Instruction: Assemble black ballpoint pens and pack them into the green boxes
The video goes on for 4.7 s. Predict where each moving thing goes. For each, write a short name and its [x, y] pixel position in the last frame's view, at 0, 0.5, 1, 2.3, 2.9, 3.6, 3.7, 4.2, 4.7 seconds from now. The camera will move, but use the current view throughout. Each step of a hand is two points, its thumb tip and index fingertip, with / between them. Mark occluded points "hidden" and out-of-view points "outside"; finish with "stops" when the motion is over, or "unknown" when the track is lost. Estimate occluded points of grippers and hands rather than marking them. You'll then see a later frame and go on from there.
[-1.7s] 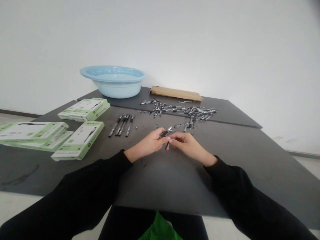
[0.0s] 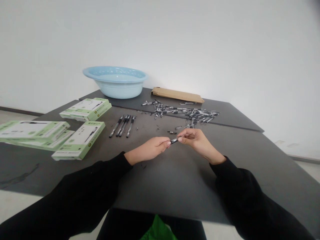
black ballpoint pen: [169, 143] [159, 130] [113, 125] [108, 126] stops
black ballpoint pen: hidden hidden [187, 131] [189, 127] [169, 126] [161, 120] [162, 122] [167, 125] [161, 122]
clear pen cap with black clip: [174, 141] [166, 126] [116, 114] [115, 119] stops
thin pen ink refill: hidden hidden hidden hidden [187, 116] [188, 118] [185, 125] [185, 130] [185, 126]
left hand: [172, 143]/[166, 151] [159, 130]/[153, 139] [118, 117]/[114, 122] [150, 121]/[152, 113] [168, 128]/[170, 131] [167, 124]/[166, 127] [169, 123]/[168, 128] [172, 128]/[170, 134] [169, 124]/[166, 132]
right hand: [178, 140]/[178, 139] [176, 137]/[174, 133] [171, 151]/[167, 153] [191, 132]/[191, 136] [194, 119]/[191, 119] [194, 121]/[196, 125] [194, 128]/[195, 132] [194, 134]/[192, 137] [194, 128]/[195, 124]

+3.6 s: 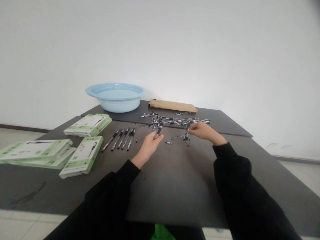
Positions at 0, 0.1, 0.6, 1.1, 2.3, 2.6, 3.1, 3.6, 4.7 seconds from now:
black ballpoint pen: [158, 133] [159, 135] [162, 137] [158, 135] [172, 148] [172, 149] [167, 141] [137, 125] [163, 143]
thin pen ink refill: [182, 129] [179, 135] [180, 140] [179, 137] [185, 141] [184, 143] [173, 134] [140, 114] [171, 136]
left hand: [163, 136]/[162, 138] [165, 135]/[165, 139] [168, 139]/[166, 145] [165, 136]/[163, 143] [176, 146]/[176, 154] [176, 148]/[176, 157] [168, 138]/[170, 147] [139, 118]/[143, 127] [166, 139]/[167, 148]
right hand: [188, 131]/[189, 135] [188, 138]/[188, 141] [188, 143]/[187, 146] [187, 138]/[188, 134] [197, 128]/[191, 137] [196, 130]/[191, 139] [178, 143]/[176, 140] [138, 138]/[137, 138] [170, 152]/[166, 152]

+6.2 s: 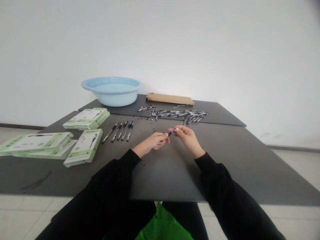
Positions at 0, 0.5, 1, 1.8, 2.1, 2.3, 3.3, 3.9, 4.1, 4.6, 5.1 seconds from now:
black ballpoint pen: [166, 137] [167, 135] [166, 139] [166, 136] [166, 135] [166, 137] [158, 127] [164, 131] [165, 132] stops
clear pen cap with black clip: hidden hidden hidden hidden hidden hidden hidden [183, 122] [181, 120] [176, 126] [172, 129]
small silver pen tip: [174, 131] [173, 132] [175, 131] [176, 129] [176, 129] [175, 131] [165, 120] [171, 125] [173, 127] [173, 128] hidden
left hand: [170, 135]/[169, 143] [171, 135]/[168, 141] [168, 131]/[171, 139] [168, 133]/[166, 135] [168, 133]/[167, 136] [167, 132]/[168, 137] [158, 127]/[160, 131] [163, 131]/[165, 135] stops
right hand: [176, 128]/[173, 130] [175, 130]/[172, 131] [175, 129]/[173, 131] [176, 128]/[174, 129] [176, 128]/[173, 130] [175, 129]/[173, 130] [176, 127]/[173, 124] [181, 121]/[182, 121] [180, 122]/[181, 117] [178, 123]/[178, 123] [174, 126]/[173, 126]

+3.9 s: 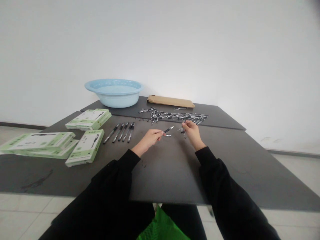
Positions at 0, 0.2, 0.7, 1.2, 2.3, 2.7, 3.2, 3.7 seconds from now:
black ballpoint pen: [165, 133] [165, 134] [165, 135] [166, 135] [125, 130] [124, 131] [122, 131] [120, 132]
clear pen cap with black clip: [184, 125] [182, 122] [177, 128] [172, 131] hidden hidden hidden hidden
left hand: [164, 133]/[166, 137] [165, 134]/[167, 138] [165, 135]/[167, 139] [166, 134]/[168, 138] [127, 128]/[127, 127] [131, 130]/[123, 126] [134, 128]/[127, 123] [131, 137]/[133, 135]
right hand: [181, 123]/[183, 123] [180, 124]/[181, 120] [178, 125]/[179, 125] [174, 128]/[174, 128] [166, 136]/[163, 138] [165, 141]/[162, 142] [171, 133]/[167, 134] [176, 113]/[173, 113]

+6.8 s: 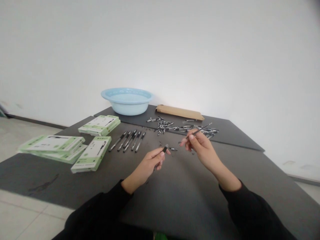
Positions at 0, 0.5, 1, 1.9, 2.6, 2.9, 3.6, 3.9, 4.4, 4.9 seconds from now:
black ballpoint pen: [161, 157] [165, 162] [166, 163] [165, 147] [155, 142] [141, 132] [146, 136] [142, 135] [146, 135] [152, 140]
thin pen ink refill: [198, 131] [185, 145] [186, 147] [171, 135] [159, 128] [142, 119] hidden hidden hidden hidden
left hand: [166, 153]/[170, 154] [170, 161]/[174, 162] [170, 162]/[174, 166] [169, 142]/[172, 145] [161, 139]/[163, 140] [150, 131]/[149, 130] [155, 132]/[156, 136] [150, 128]/[153, 132] [155, 131]/[157, 136] [161, 139]/[162, 144]
right hand: [189, 135]/[188, 138] [182, 145]/[180, 150] [187, 145]/[184, 150] [191, 144]/[190, 143] [191, 148]/[189, 146] [189, 148]/[187, 148] [155, 135]/[158, 135] [163, 134]/[160, 133] [160, 137]/[159, 138] [162, 146]/[159, 145]

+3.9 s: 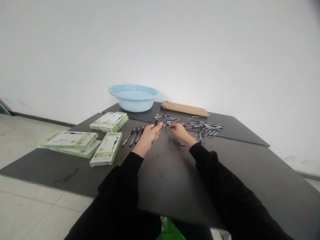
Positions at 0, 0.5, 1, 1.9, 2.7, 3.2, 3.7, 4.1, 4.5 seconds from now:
black ballpoint pen: [154, 130] [158, 131] [164, 135] [174, 145] [176, 147] stops
small silver pen tip: hidden hidden hidden [192, 138] [185, 144] stops
left hand: [163, 123]/[164, 127] [167, 127]/[168, 131] [173, 134]/[173, 139] [184, 148]/[183, 152] [185, 150]/[182, 154] [185, 150]/[174, 153] stops
right hand: [171, 129]/[168, 129] [168, 132]/[167, 134] [170, 141]/[168, 141] [192, 137]/[192, 139] [185, 144]/[184, 143] [183, 143]/[186, 146] [184, 145]/[183, 143] stops

